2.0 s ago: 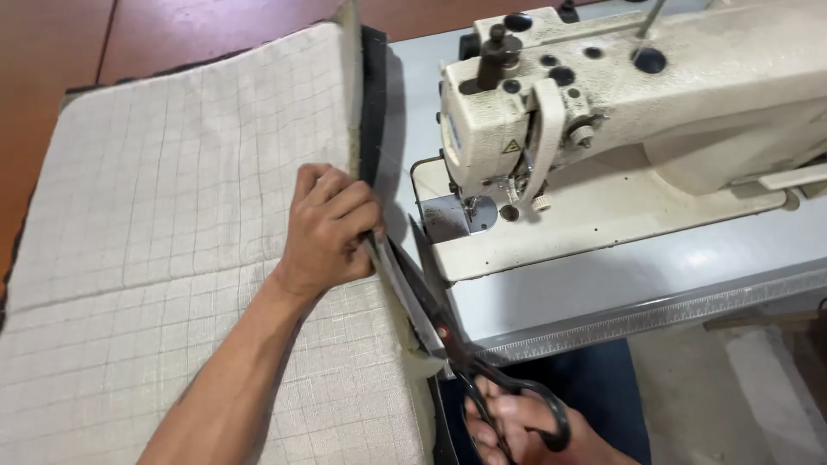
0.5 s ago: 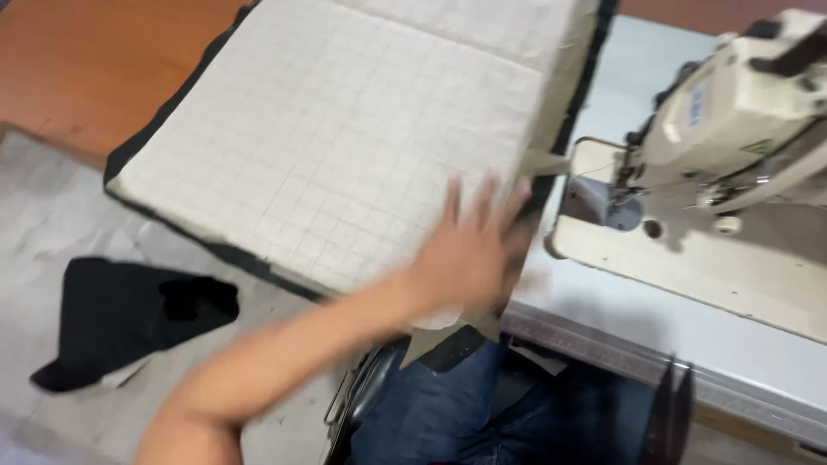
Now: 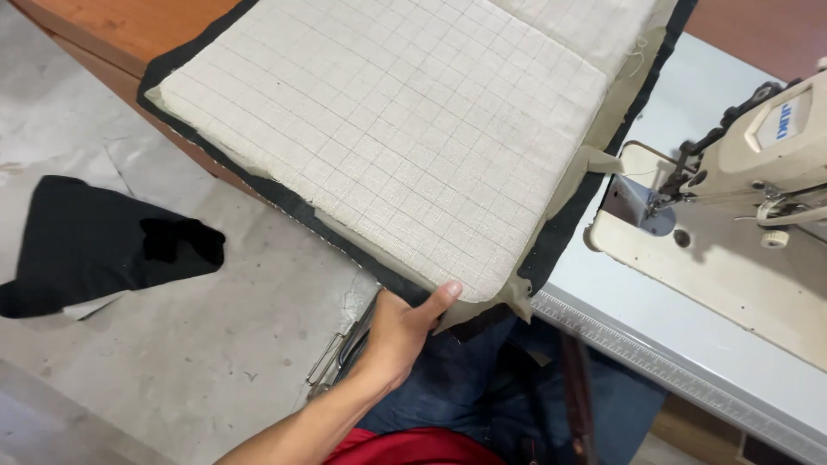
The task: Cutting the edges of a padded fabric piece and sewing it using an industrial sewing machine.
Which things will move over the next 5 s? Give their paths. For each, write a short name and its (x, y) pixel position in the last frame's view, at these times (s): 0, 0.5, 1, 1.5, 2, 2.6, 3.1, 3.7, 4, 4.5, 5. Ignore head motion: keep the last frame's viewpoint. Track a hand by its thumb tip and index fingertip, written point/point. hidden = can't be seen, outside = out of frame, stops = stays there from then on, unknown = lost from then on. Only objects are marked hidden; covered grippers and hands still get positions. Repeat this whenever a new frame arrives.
cream checked padded fabric panel: (426, 103) (387, 149) (394, 155) (394, 153) (424, 142) (446, 149) (460, 133) (423, 117) (425, 122) (431, 115) (427, 124)
large black tailor's scissors: hidden (546, 421) (493, 393) (486, 387) (459, 376) (462, 378) (444, 379) (428, 375) (423, 370) (435, 378) (456, 373)
left hand: (449, 289)/(441, 279) (421, 330)/(423, 316) (371, 317)/(375, 322) (361, 311)/(368, 316) (365, 301)/(372, 286) (370, 301)/(381, 291) (360, 299)/(361, 310) (331, 316)/(343, 313) (345, 330)/(351, 307) (340, 319)/(355, 306) (348, 317)/(368, 322)

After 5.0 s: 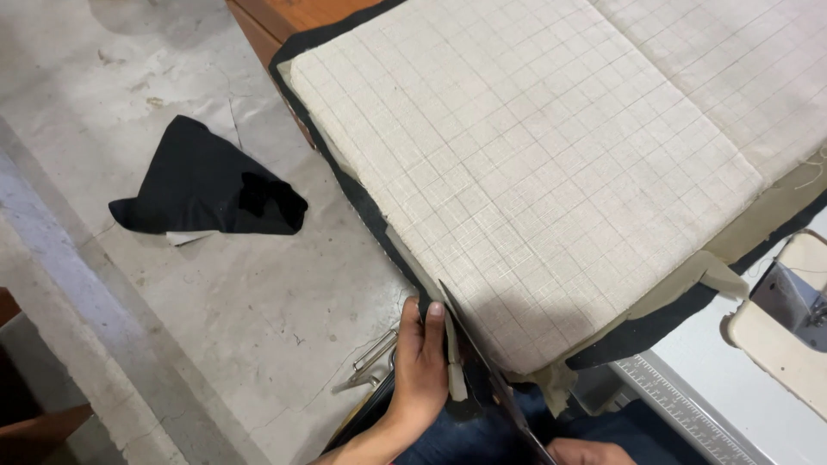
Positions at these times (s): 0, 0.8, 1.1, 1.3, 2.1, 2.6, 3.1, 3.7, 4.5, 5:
cream checked padded fabric panel: (569, 142) (570, 147) (581, 142) (582, 148) (588, 143) (588, 141) (582, 131) (560, 131) (563, 143) (549, 140)
large black tailor's scissors: (501, 391) (498, 392) (493, 378) (484, 369) (479, 355) (463, 334) (460, 332) (453, 327) (450, 328) (440, 317)
beige and black fabric trimming strips: (455, 372) (442, 379) (443, 381) (448, 389) (450, 358) (420, 350) (351, 220) (345, 242) (353, 262) (345, 251)
left hand: (434, 306)/(449, 316) (439, 319)/(439, 334) (444, 328)/(446, 331) (448, 337)/(452, 336) (452, 366)/(453, 340) (416, 354)/(419, 324) (365, 209)/(373, 217) (357, 228)/(375, 224) (361, 244)/(378, 246) (348, 232)/(367, 238)
right hand: (539, 457)/outside (508, 438)/(534, 447) (503, 424)/(540, 435) (498, 416)/(534, 426) (495, 403)/(525, 414) (471, 376)/(493, 392) (476, 378)/(493, 393) (472, 372)/(493, 383) (461, 368)/(488, 378) (455, 363)/(485, 374)

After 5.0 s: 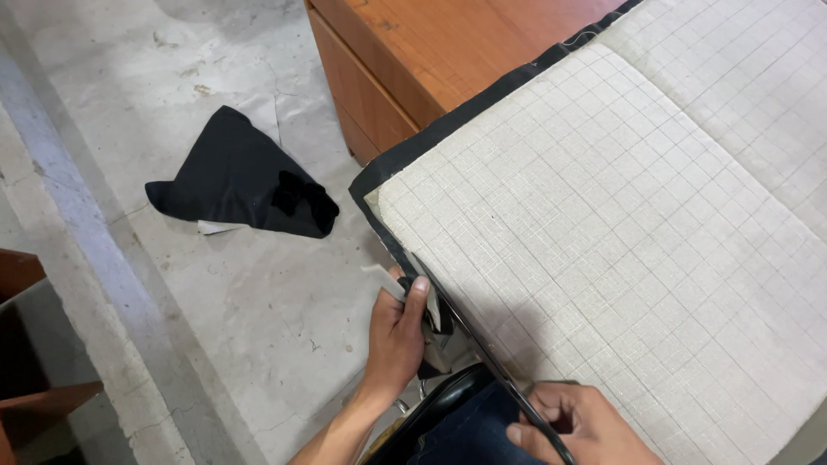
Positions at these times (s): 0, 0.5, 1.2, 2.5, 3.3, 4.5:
cream checked padded fabric panel: (653, 220) (651, 219) (647, 201) (600, 151) (643, 199) (650, 196)
large black tailor's scissors: (498, 372) (492, 367) (485, 354) (724, 282) (578, 386) (557, 394)
beige and black fabric trimming strips: (413, 300) (412, 311) (404, 313) (424, 333) (440, 343) (459, 353)
left hand: (421, 281)/(435, 287) (423, 294)/(438, 296) (417, 298)/(427, 310) (422, 298)/(427, 304) (445, 318)/(456, 324) (467, 326)/(468, 355)
right hand: (513, 425)/(545, 441) (511, 418)/(534, 434) (493, 399)/(516, 413) (699, 347)/(727, 358) (636, 458)/(657, 451) outside

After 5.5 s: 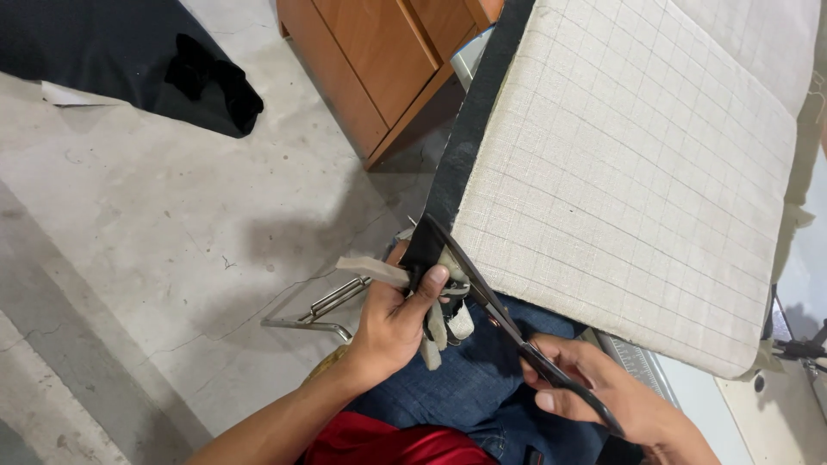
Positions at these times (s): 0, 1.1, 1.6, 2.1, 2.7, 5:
cream checked padded fabric panel: (646, 149) (652, 164) (636, 184) (646, 191) (642, 195) (599, 186)
large black tailor's scissors: (504, 323) (487, 367) (480, 384) (464, 374) (450, 369) (510, 418)
beige and black fabric trimming strips: (424, 291) (433, 317) (433, 318) (429, 325) (423, 323) (475, 361)
left hand: (441, 274)/(444, 273) (457, 292)/(453, 289) (455, 295)/(451, 284) (458, 307)/(448, 298) (451, 307)/(439, 310) (504, 340)/(496, 349)
right hand: (537, 401)/(531, 386) (492, 439)/(503, 438) outside/(471, 459) (435, 445)/(439, 447) (418, 430)/(419, 442) outside

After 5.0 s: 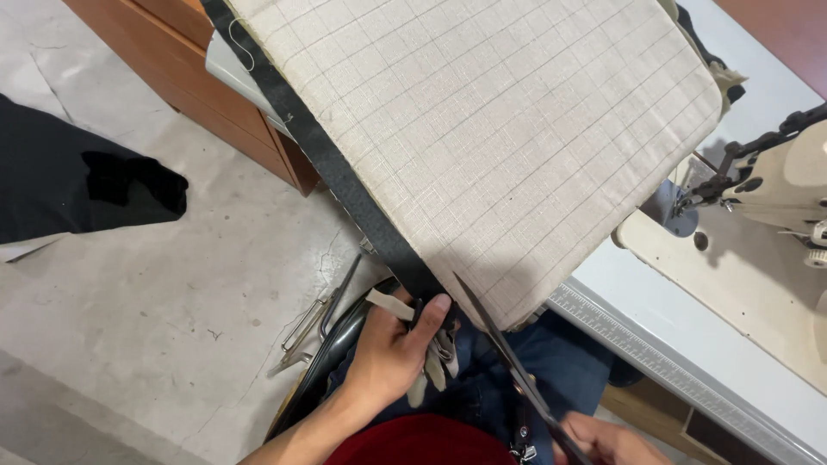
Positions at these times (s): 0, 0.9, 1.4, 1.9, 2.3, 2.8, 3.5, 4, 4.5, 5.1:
cream checked padded fabric panel: (472, 116) (480, 117) (485, 112) (467, 76) (451, 32) (451, 24) (463, 35) (465, 31) (452, 38) (452, 23)
large black tailor's scissors: (521, 377) (499, 360) (499, 349) (492, 326) (486, 304) (488, 317) (470, 295) (458, 279) (433, 256) (445, 261)
beige and black fabric trimming strips: (424, 333) (428, 352) (430, 353) (409, 315) (397, 278) (390, 289) (397, 298) (395, 301) (401, 312) (305, 161)
left hand: (442, 302)/(446, 314) (449, 312)/(457, 325) (455, 316)/(462, 334) (446, 298)/(446, 292) (410, 238)/(417, 243) (407, 255)/(417, 242) (427, 276)/(427, 286) (424, 282)/(431, 274) (436, 310)/(442, 287) (320, 151)/(330, 161)
right hand: (566, 456)/(561, 461) (527, 443)/(538, 441) (522, 419)/(543, 426) (507, 389)/(538, 397) (511, 375)/(540, 382) (505, 372)/(542, 373) (485, 345)/(518, 356) (464, 323)/(494, 340) (442, 295)/(478, 319) (452, 306)/(489, 319)

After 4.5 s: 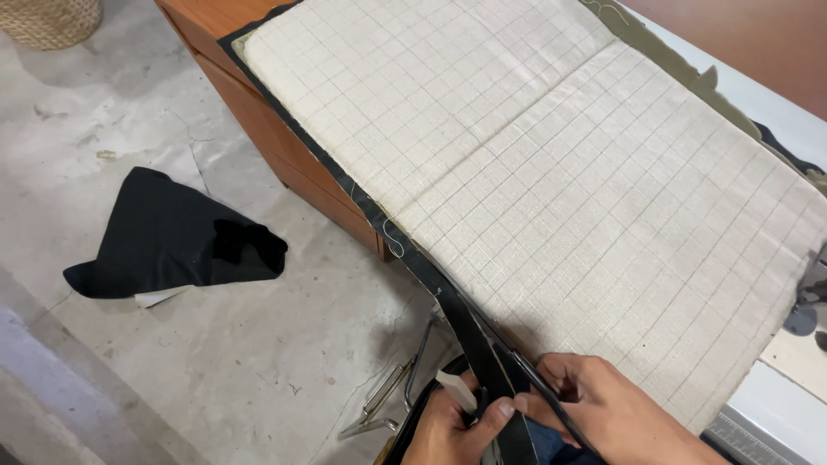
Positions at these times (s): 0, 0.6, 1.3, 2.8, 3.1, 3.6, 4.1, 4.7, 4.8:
cream checked padded fabric panel: (523, 155) (525, 147) (517, 149) (515, 138) (516, 138) (511, 140) (523, 140) (521, 154) (524, 153)
large black tailor's scissors: (504, 349) (514, 352) (490, 327) (470, 293) (452, 277) (454, 280) (428, 256) (413, 240) (402, 228)
beige and black fabric trimming strips: (472, 403) (391, 255) (394, 267) (369, 238) (366, 232) (366, 233) (368, 243) stops
left hand: (508, 406)/(512, 380) (405, 249)/(411, 255) (410, 252)/(423, 250) (380, 216)/(382, 212) (377, 212)/(377, 215) (376, 213)/(379, 220) (385, 222)/(388, 230) stops
right hand: (514, 391)/(550, 419) (522, 401)/(562, 419) (495, 371)/(532, 391) (493, 340)/(512, 350) (461, 318)/(493, 336) (474, 327)/(500, 339) (447, 305)/(481, 323) (431, 286)/(459, 308) (419, 271)/(436, 292)

